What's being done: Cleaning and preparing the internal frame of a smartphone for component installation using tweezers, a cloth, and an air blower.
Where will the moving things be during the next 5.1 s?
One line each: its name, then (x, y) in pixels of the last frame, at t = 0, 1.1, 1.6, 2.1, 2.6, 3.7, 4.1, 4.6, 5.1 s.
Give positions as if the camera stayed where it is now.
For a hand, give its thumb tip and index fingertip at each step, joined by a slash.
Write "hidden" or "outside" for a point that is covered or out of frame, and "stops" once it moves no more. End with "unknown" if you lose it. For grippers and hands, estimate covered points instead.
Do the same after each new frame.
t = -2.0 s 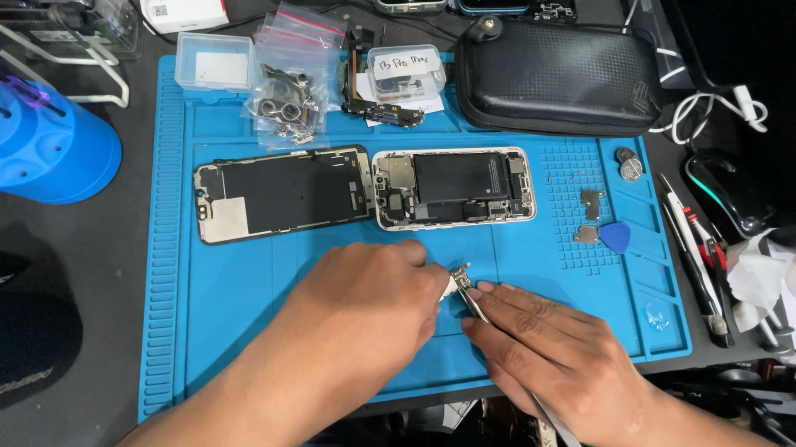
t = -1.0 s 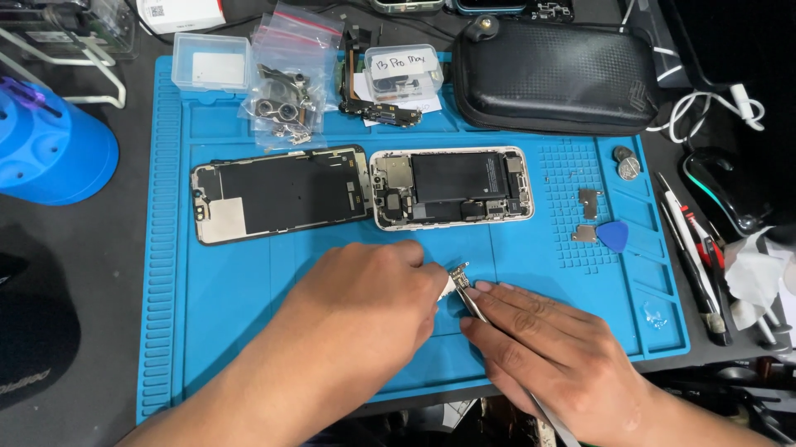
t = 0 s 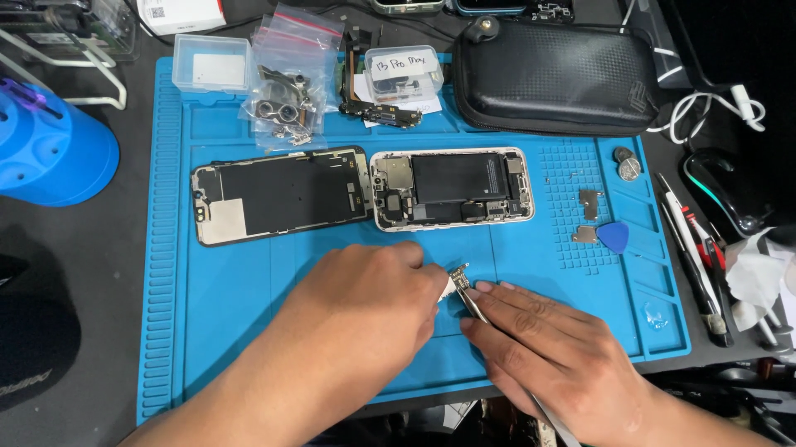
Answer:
metal tweezers: (519, 370) (518, 370) (518, 370) (519, 370) (519, 370) (520, 371) (520, 371) (520, 371) (551, 371)
right hand: (485, 356)/(467, 326) (484, 358)/(464, 327) (486, 356)/(466, 326) (485, 359)/(465, 326) (485, 357)/(465, 326) (484, 356)/(467, 327) (485, 360)/(467, 327) (485, 357)/(468, 327) (514, 351)/(501, 331)

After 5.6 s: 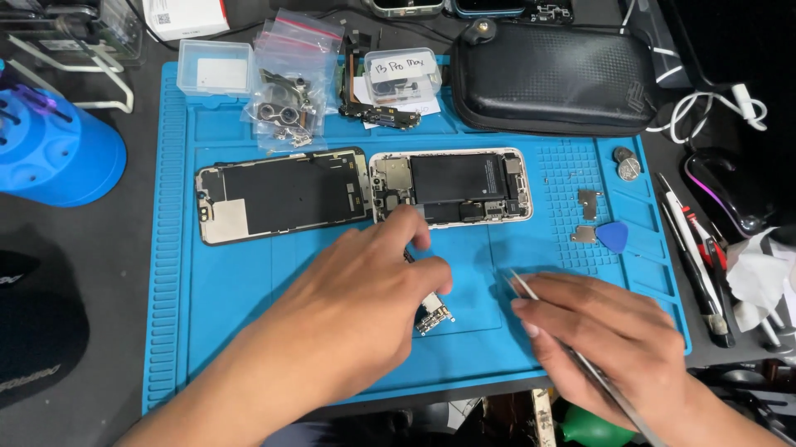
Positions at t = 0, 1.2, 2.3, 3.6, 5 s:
small phone logic board: (429, 300) (430, 286) hidden (452, 274) (449, 279)
metal tweezers: (583, 363) (546, 370) (516, 372) (559, 350) (555, 355)
left hand: (387, 298)/(434, 299) (419, 341)/(424, 272) (450, 329)/(439, 249) (403, 278)/(424, 280) (403, 290)/(426, 294)
right hand: (532, 328)/(521, 312) (508, 346)/(495, 327) (474, 366)/(467, 333) (518, 327)/(514, 304) (509, 331)/(509, 311)

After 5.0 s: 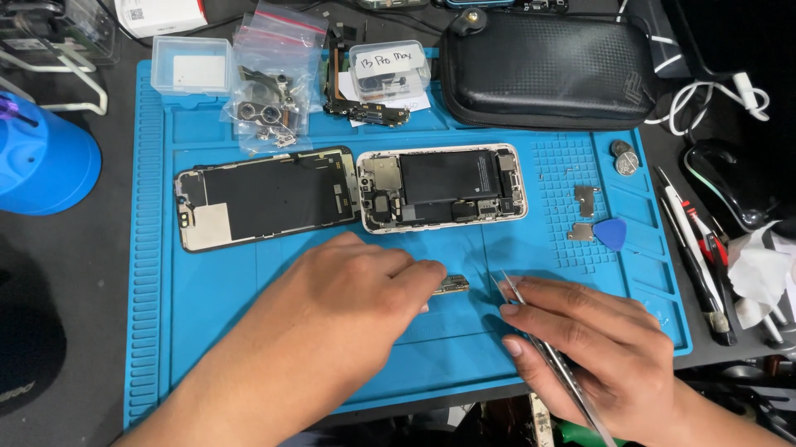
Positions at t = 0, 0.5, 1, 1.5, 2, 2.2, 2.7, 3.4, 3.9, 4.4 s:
small phone logic board: (445, 284) (452, 276) (468, 293) (467, 292) (444, 264) (444, 269) (475, 318) (473, 311) stops
metal tweezers: (556, 364) (554, 361) (555, 362) (556, 362) (556, 365) (598, 369) (582, 357) (589, 354) (591, 362) (594, 349)
left hand: (398, 296)/(422, 300) (397, 295)/(412, 304) (431, 308)/(435, 312) (434, 305)/(426, 318) (414, 294)/(415, 309) (425, 303)/(419, 303) (440, 299)/(442, 308) (436, 292)/(448, 301) (436, 295)/(449, 304) (439, 294)/(441, 310)
right hand: (508, 338)/(508, 317) (506, 338)/(506, 317) (507, 339)/(508, 319) (508, 339)/(509, 319) (507, 341)/(508, 317) (569, 378)/(527, 319) (497, 347)/(525, 348) (507, 344)/(534, 345) (506, 349)/(535, 350) (511, 336)/(538, 340)

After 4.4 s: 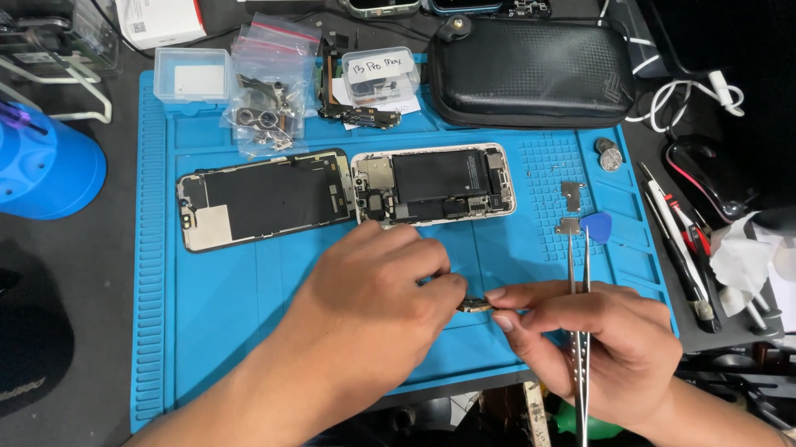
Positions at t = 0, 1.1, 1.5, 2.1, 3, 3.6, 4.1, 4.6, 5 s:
small phone logic board: (469, 304) (467, 317) (465, 321) (467, 310) (481, 301) (485, 304) (487, 304) (494, 307) (498, 309)
metal tweezers: (580, 335) (581, 362) (578, 362) (572, 361) (566, 318) (564, 317) (575, 319) (577, 327) (577, 326)
left hand: (432, 288)/(434, 304) (445, 300)/(457, 298) (446, 291)/(438, 305) (447, 298)/(448, 303) (458, 305)/(465, 299) (467, 304)/(468, 305) (465, 305)/(466, 303) (470, 306)/(469, 307) (471, 310)/(478, 308)
right hand: (501, 326)/(526, 328) (495, 349)/(523, 349) (494, 355)/(519, 352) (491, 355)/(514, 342) (510, 310)/(526, 303) (509, 310)/(524, 297) (517, 314)/(533, 309) (520, 322)/(534, 314) (522, 322)/(535, 311)

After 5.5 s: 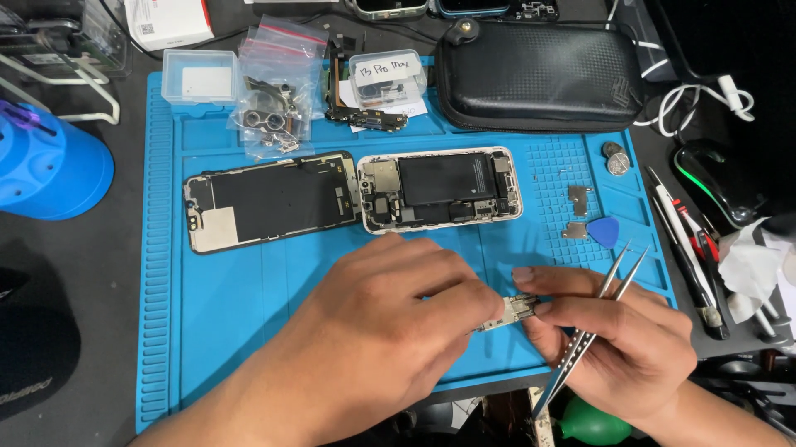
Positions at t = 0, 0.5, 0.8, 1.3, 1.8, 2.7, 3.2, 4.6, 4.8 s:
small phone logic board: (506, 314) (495, 308) (489, 299) (486, 299) (494, 318) (487, 327) (485, 327) (475, 302) (478, 301)
metal tweezers: (587, 332) (590, 335) (584, 344) (583, 345) (586, 356) (561, 367) (558, 368) (573, 346) (573, 347)
left hand: (476, 313)/(493, 312) (477, 307)/(478, 307) (483, 311)/(504, 260) (480, 311)/(499, 261) (472, 318)/(477, 312) (462, 310)/(485, 302) (461, 311)/(481, 306) (441, 302)/(453, 304) (440, 299)/(443, 306)
right hand: (528, 326)/(544, 315) (525, 320)/(546, 307) (527, 317)/(543, 296) (520, 321)/(547, 293) (524, 336)/(543, 317) (499, 352)/(507, 325) (497, 352)/(504, 324) (527, 323)/(529, 308) (526, 323)/(528, 308)

